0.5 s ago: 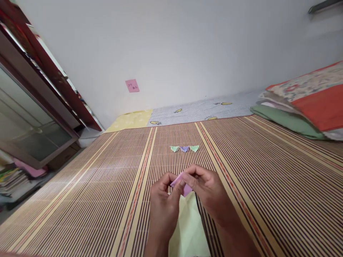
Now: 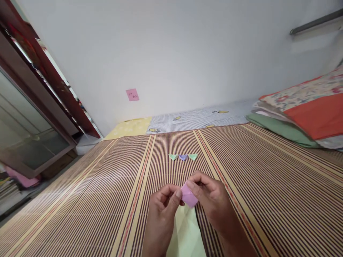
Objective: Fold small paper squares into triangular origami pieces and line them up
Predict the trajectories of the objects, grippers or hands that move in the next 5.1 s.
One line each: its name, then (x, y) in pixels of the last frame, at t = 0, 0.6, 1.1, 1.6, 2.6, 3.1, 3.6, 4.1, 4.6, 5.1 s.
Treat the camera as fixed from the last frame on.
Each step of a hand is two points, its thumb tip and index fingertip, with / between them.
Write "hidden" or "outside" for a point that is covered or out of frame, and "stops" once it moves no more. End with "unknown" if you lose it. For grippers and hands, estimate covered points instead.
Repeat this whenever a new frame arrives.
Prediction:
pink origami paper: (189, 195) (180, 198) (178, 183) (187, 181) (180, 183) (178, 182) (180, 183) (180, 184) (181, 188) (182, 190)
left hand: (183, 188)/(187, 198) (178, 188)/(179, 193) (173, 183)/(172, 190) (189, 189)/(187, 192) (175, 188)/(177, 193) (177, 189)/(180, 190) (175, 187)/(177, 184) (175, 185)/(173, 185) (179, 186)/(178, 188) (178, 187)/(181, 185)
right hand: (187, 181)/(189, 193) (180, 191)/(184, 203) (179, 189)/(179, 188) (187, 184)/(188, 189) (184, 186)/(182, 185) (186, 185)/(186, 190) (186, 185)/(188, 190) (183, 184)/(182, 179) (183, 183)/(180, 187) (181, 183)/(181, 188)

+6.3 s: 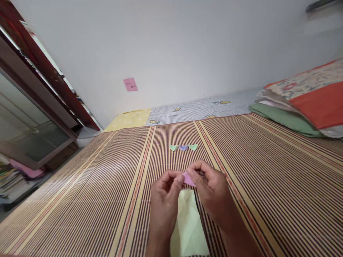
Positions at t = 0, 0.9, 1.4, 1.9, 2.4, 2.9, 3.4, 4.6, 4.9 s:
pink origami paper: (188, 178) (179, 181) (180, 183) (181, 186) (179, 177) (178, 175) (178, 178) stops
left hand: (184, 174)/(187, 180) (177, 175)/(176, 179) (176, 175)/(176, 183) (180, 176)/(179, 185) (175, 172)/(172, 180) (174, 172)/(172, 179) (177, 173)/(174, 175) (178, 172)/(178, 172) (178, 172)/(180, 172)
right hand: (187, 169)/(189, 177) (183, 177)/(188, 190) (186, 173)/(192, 188) (180, 179)/(187, 193) (174, 181)/(179, 186) (174, 185)/(178, 193) (182, 175)/(183, 180) (188, 172)/(178, 171) (181, 172)/(181, 181)

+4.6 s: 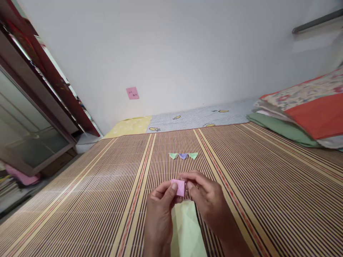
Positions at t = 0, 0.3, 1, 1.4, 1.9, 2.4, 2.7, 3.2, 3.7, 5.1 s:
pink origami paper: (179, 188) (179, 188) (173, 187) (172, 187) (170, 184) (172, 183) (172, 185) (170, 184) (176, 182) (176, 186)
left hand: (179, 182)/(179, 182) (179, 182)/(180, 182) (170, 180)/(171, 186) (171, 180)/(169, 188) (169, 180)/(168, 185) (170, 180)/(170, 181) (169, 181)/(170, 185) (170, 182)/(170, 188) (173, 181)/(172, 179) (177, 188)/(176, 189)
right hand: (188, 183)/(178, 181) (182, 182)/(181, 192) (177, 186)/(181, 198) (175, 190)/(181, 201) (176, 187)/(178, 199) (175, 183)/(177, 196) (174, 185)/(180, 199) (174, 184)/(178, 197) (180, 177)/(182, 185) (180, 184)/(180, 190)

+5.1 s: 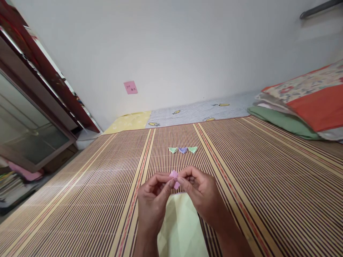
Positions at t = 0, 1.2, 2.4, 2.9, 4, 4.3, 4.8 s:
pink origami paper: (175, 178) (176, 176) (178, 185) (174, 174) (179, 178) (177, 173) (174, 171)
left hand: (175, 180)/(174, 182) (177, 176)/(171, 174) (177, 179)/(177, 185) (172, 175)/(171, 176) (178, 177)/(179, 175) (175, 179)/(173, 175) (174, 178)/(173, 177)
right hand: (178, 177)/(179, 182) (177, 174)/(178, 179) (177, 177)/(183, 188) (174, 179)/(177, 183) (183, 176)/(179, 179) stops

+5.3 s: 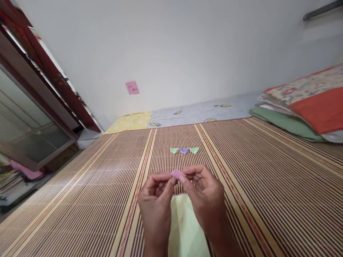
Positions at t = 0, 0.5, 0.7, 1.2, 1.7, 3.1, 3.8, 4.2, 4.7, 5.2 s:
pink origami paper: (177, 174) (177, 175) (179, 174) (176, 176) (176, 179) (178, 184) (177, 184) (181, 185) (182, 182) (184, 178)
left hand: (176, 177)/(170, 176) (173, 175)/(174, 175) (176, 176)/(176, 174) (174, 176)/(176, 179) (176, 178)/(177, 180) (178, 181)/(179, 184) (183, 181)/(181, 184) (183, 180)/(183, 186) (182, 180)/(181, 181) (183, 181)/(188, 181)
right hand: (180, 175)/(184, 175) (179, 176)/(180, 178) (180, 176)/(182, 179) (179, 178)/(181, 189) (179, 178)/(184, 192) (185, 178)/(185, 191) (184, 180)/(181, 179) (190, 176)/(185, 182) (196, 175)/(191, 178) (194, 176)/(188, 176)

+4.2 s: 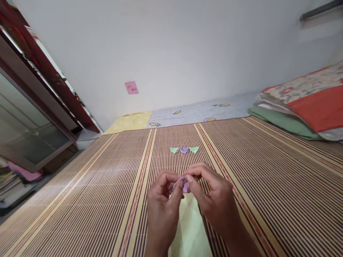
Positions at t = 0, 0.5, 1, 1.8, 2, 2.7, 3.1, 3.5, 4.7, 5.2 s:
pink origami paper: (182, 183) (183, 180) (186, 177) (189, 179) (187, 179) (185, 177) (190, 178) (197, 174) (179, 177) (181, 183)
left hand: (184, 178)/(185, 184) (183, 179)/(182, 179) (185, 180)/(190, 180) (190, 181)/(194, 180) (187, 180)/(190, 180) (186, 178)/(188, 172) (191, 180)/(195, 172) (195, 181)/(201, 175) (175, 177)/(178, 176) (181, 179)/(183, 184)
right hand: (191, 175)/(187, 181) (197, 174)/(193, 177) (196, 174)/(189, 175) (198, 173)/(192, 173) (195, 174)/(189, 177) (193, 172)/(186, 170) (198, 170)/(191, 171) (203, 169)/(197, 168) (186, 178)/(183, 182) (189, 177)/(186, 183)

